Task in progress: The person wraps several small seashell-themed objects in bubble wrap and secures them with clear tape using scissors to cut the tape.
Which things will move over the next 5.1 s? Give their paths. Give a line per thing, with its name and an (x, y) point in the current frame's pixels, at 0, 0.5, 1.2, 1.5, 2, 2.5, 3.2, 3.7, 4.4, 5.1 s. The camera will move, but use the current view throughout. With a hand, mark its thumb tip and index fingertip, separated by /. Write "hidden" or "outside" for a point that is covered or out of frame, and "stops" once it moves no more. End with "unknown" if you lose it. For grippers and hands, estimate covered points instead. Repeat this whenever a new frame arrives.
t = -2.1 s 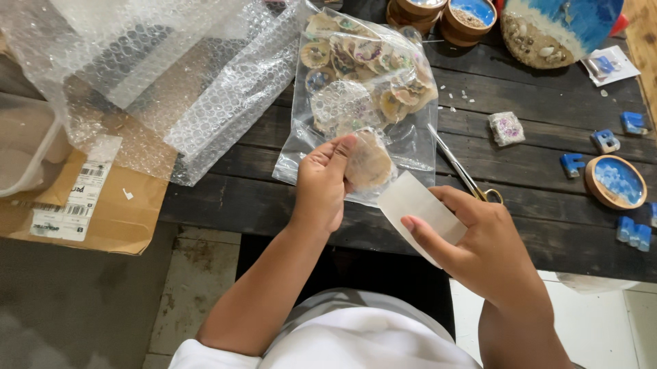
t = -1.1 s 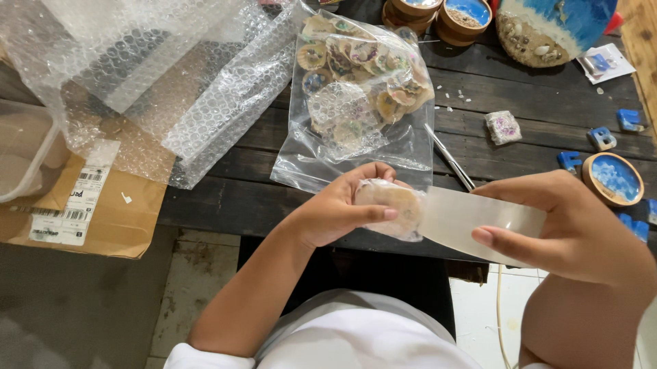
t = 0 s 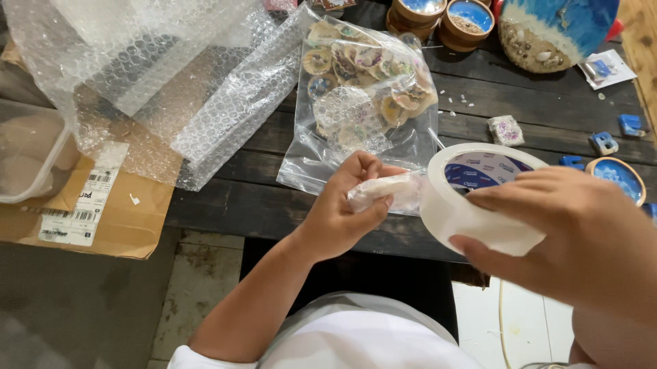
roll of clear tape: (485, 197) (500, 197) (494, 184) (501, 185) (513, 179) (493, 169) (473, 179) (440, 184) (444, 191) (411, 180)
bubble-wrapped beige shell: (384, 192) (393, 193) (393, 189) (399, 188) (402, 179) (390, 167) (378, 170) (364, 160) (373, 159) (380, 172)
left hand: (392, 202)/(371, 188) (408, 195)/(426, 172) (404, 183)/(420, 163) (410, 186)/(417, 166) (417, 194)/(430, 175) (406, 180)/(417, 149) (391, 167)/(395, 159) (375, 155)/(373, 147) (392, 160)/(401, 135) (406, 170)/(396, 162)
right hand: (461, 250)/(469, 202) (488, 235)/(481, 184) (487, 192)/(477, 173) (489, 195)/(477, 168) (496, 192)/(492, 154) (479, 184)/(467, 158) (449, 192)/(443, 167) (431, 181)/(421, 133) (438, 165)/(409, 161) (418, 159)/(417, 146)

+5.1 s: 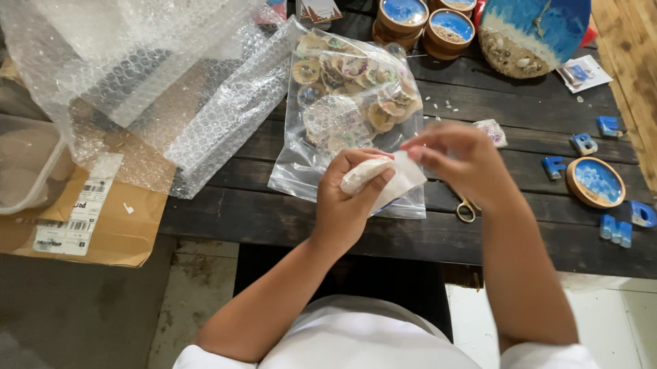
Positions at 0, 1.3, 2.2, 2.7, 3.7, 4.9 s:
roll of clear tape: (398, 182) (398, 189) (435, 181) (397, 190) stops
bubble-wrapped beige shell: (365, 174) (364, 164) (356, 165) (325, 201) (315, 208) (311, 198)
gold-handled scissors: (459, 195) (459, 195) (468, 213) (472, 218) (405, 284) (380, 246)
left hand: (390, 171)/(381, 164) (387, 166)/(382, 140) (370, 165)/(378, 147) (327, 203)/(336, 190) (318, 213)/(326, 199) (304, 200)/(311, 187)
right hand: (402, 161)/(401, 148) (418, 169)/(413, 148) (483, 248)/(484, 240) (477, 257)/(483, 258) (456, 324)/(418, 331) (397, 290)/(390, 292)

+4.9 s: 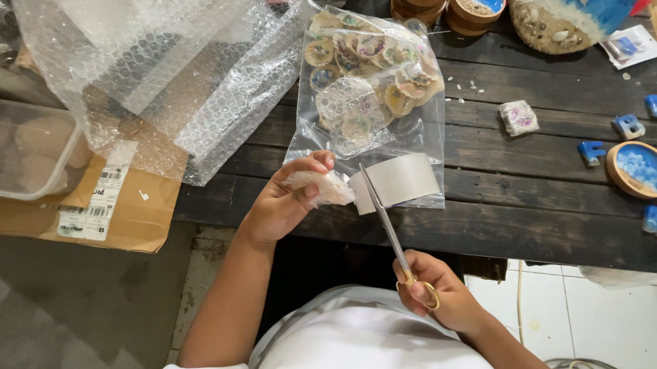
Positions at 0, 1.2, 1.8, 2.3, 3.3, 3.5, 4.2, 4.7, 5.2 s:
roll of clear tape: (395, 182) (395, 182) (395, 182) (395, 182) (395, 182) (395, 182) (395, 182) (406, 181) (558, 190)
bubble-wrapped beige shell: (321, 188) (388, 198) (395, 209) (421, 185) (426, 214) (433, 211) (544, 107) (535, 114) (535, 114)
gold-handled scissors: (393, 238) (463, 159) stops
small piece of bubble wrap: (351, 113) (351, 113) (351, 113) (351, 113) (351, 113) (351, 113) (351, 113) (351, 113) (346, 133)
left hand: (314, 189)/(321, 175) (402, 187)/(399, 185) (410, 194)/(413, 178) (414, 199)/(405, 179) (412, 236)/(413, 227) (412, 236)/(414, 204) (311, 202)/(321, 196) (343, 156)/(328, 130) (325, 149)/(335, 127)
right hand: (412, 284)/(405, 285) (439, 197)/(431, 166) (423, 199)/(421, 187) (446, 183)/(456, 173) (455, 225)/(451, 200) (458, 224)/(458, 205) (564, 109)/(577, 105) (440, 173)/(442, 143) (584, 194)/(575, 203)

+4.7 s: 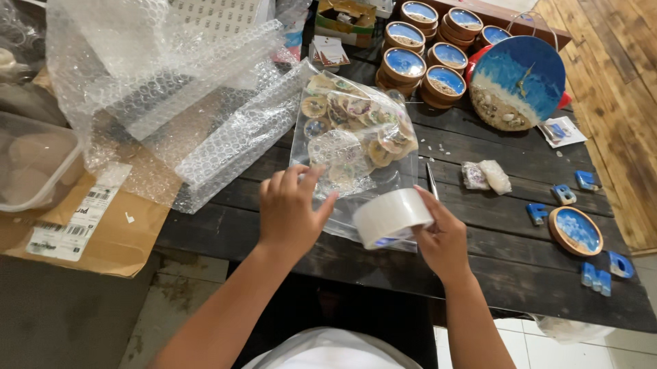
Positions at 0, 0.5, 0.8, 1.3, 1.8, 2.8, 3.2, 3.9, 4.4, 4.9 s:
roll of clear tape: (392, 218) (513, 239) (496, 240) (502, 238) (499, 238) (506, 238) stops
small piece of bubble wrap: (339, 162) (339, 176) (346, 211) (346, 217) (350, 237) (276, 274) (301, 274) (312, 265) (308, 290) (395, 159)
shell with green decoration: (342, 175) (342, 175) (342, 175) (342, 175) (342, 175) (342, 175) (342, 175) (345, 198) (348, 215) (451, 143)
left hand: (332, 196)/(321, 172) (319, 188)/(330, 169) (323, 223)/(329, 179) (327, 236)/(324, 181) (327, 257)/(326, 197) (297, 238)/(301, 226) (331, 243)/(332, 225) (314, 225)/(297, 180) (318, 242)/(321, 224) (395, 164)/(378, 111)
right hand: (416, 219)/(418, 193) (534, 247)/(527, 255) (522, 247)/(517, 262) (529, 242)/(522, 257) (525, 240)/(516, 256) (367, 224)/(365, 217) (378, 215)/(377, 214) (354, 203)/(352, 201) (356, 219)/(357, 212) (460, 137)/(460, 136)

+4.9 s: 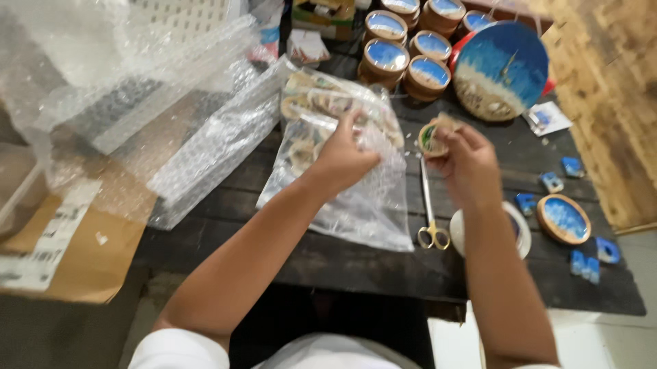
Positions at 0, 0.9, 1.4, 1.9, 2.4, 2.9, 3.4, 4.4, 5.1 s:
small piece of bubble wrap: (378, 159) (391, 179) (390, 171) (392, 181) (380, 168) (377, 160) (387, 165) (386, 171) (390, 164)
shell with green decoration: (434, 138) (406, 165) (395, 178) (394, 182) (383, 173) (383, 160) (388, 162) (386, 168) (391, 162)
left hand: (378, 165)/(357, 110) (380, 178)/(378, 156) (394, 182)/(394, 158) (387, 186)/(392, 167) (376, 169)/(376, 157) (376, 163)/(374, 147) (382, 167)/(381, 148) (377, 142)/(397, 164) (383, 171)/(384, 140)
right hand: (443, 132)/(442, 131) (406, 164)/(419, 155) (397, 175)/(404, 166) (404, 166)/(400, 162) (387, 171)/(389, 166) (397, 166)/(403, 149) (398, 165)/(399, 148) (399, 177)/(409, 166) (402, 170)/(401, 155)

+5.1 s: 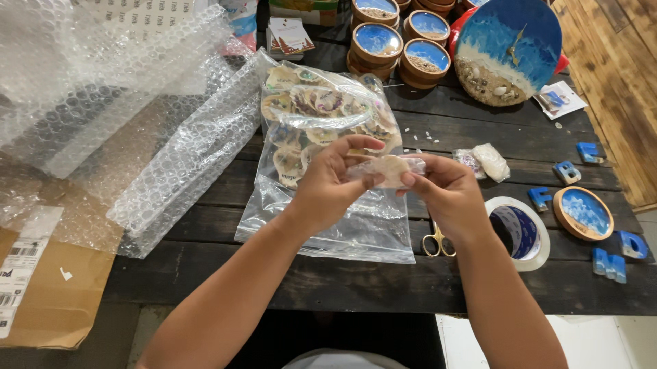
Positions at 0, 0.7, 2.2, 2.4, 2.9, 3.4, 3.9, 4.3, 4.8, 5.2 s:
small piece of bubble wrap: (388, 171) (376, 159) (389, 155) (389, 158) (376, 162) (373, 156) (372, 155) (366, 156) (359, 159) (365, 161)
shell with green decoration: (389, 171) (379, 165) (389, 156) (389, 160) (376, 163) (376, 156) (373, 157) (369, 161) stops
left hand: (379, 181)/(379, 144) (375, 161)/(385, 160) (373, 160)/(382, 150) (379, 164)/(384, 151) (379, 165)/(375, 152) (376, 160)/(373, 150) (378, 161)/(373, 147) (382, 168)/(373, 151) (373, 150)/(368, 153) (364, 153)/(365, 142)
right hand: (403, 177)/(400, 159) (385, 182)/(384, 184) (400, 161)/(410, 150) (394, 164)/(407, 153) (392, 167)/(394, 157) (386, 180)/(397, 147) (380, 172)/(389, 149) (367, 187)/(382, 156) (374, 178)/(380, 167) (387, 171)/(389, 168)

